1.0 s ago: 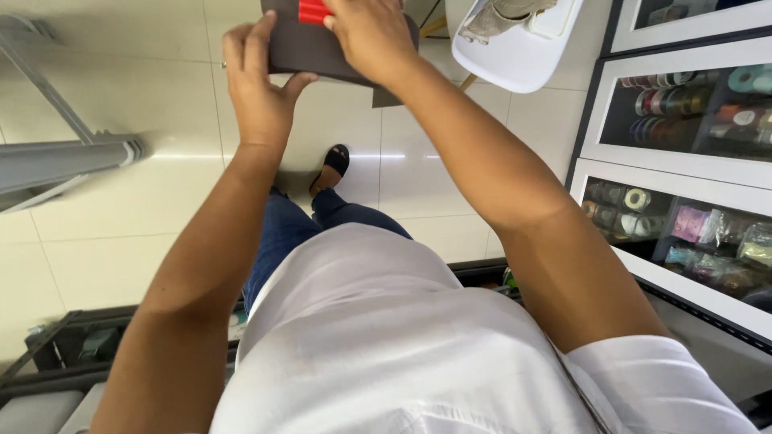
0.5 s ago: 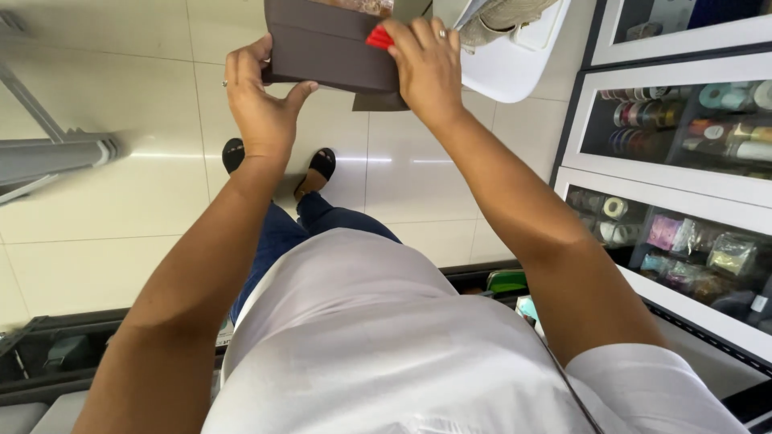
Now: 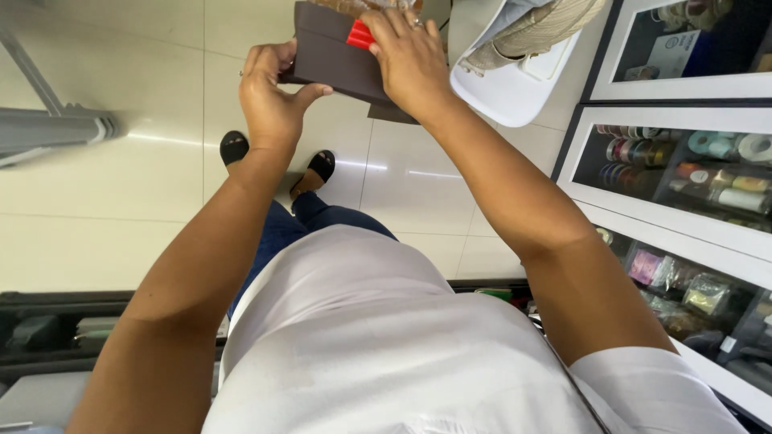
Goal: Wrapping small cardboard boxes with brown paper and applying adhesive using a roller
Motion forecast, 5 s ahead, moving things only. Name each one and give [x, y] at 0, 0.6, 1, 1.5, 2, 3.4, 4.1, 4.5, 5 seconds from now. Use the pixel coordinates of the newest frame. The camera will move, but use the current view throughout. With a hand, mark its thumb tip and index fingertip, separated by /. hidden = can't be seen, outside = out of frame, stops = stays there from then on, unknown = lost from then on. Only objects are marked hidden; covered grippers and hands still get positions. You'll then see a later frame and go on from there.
red plastic squeegee: [362, 35] [316, 20] [346, 21] [357, 36] [405, 71] [299, 51] [279, 58] [281, 31] [308, 34]
left hand: [335, 89]/[298, 49] [337, 87]/[299, 50] [330, 88]/[295, 48] [305, 81]/[291, 40] [301, 81]/[288, 41] [299, 80]/[286, 38] [301, 84]/[284, 45] [300, 87]/[286, 44] [303, 77]/[290, 42]
right hand: [376, 44]/[362, 19] [335, 31]/outside [354, 47]/[350, 13] [369, 62]/[380, 11] [387, 77]/[410, 47] [326, 64]/[303, 37] [316, 68]/[284, 37] [313, 52]/[286, 21] [329, 61]/[355, 24]

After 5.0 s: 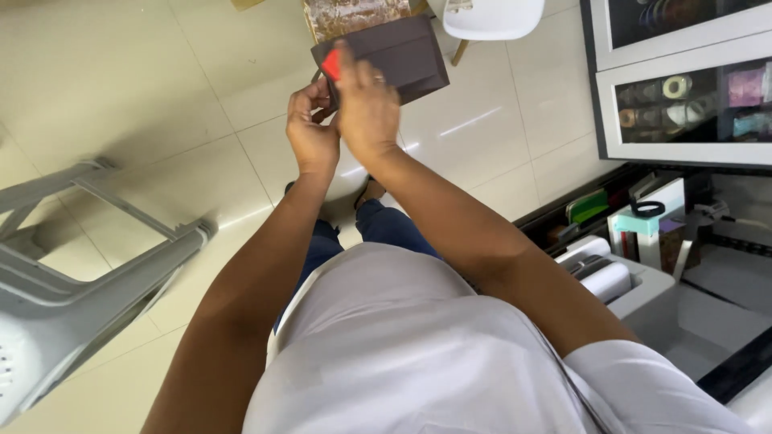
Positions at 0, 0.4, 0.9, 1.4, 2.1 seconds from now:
red plastic squeegee: [333, 64] [324, 71] [401, 54] [423, 56] [383, 60]
right hand: [357, 74]/[364, 32] [351, 81]/[353, 42] [407, 75]/[415, 39] [409, 83]/[424, 49] [394, 71]/[398, 36]

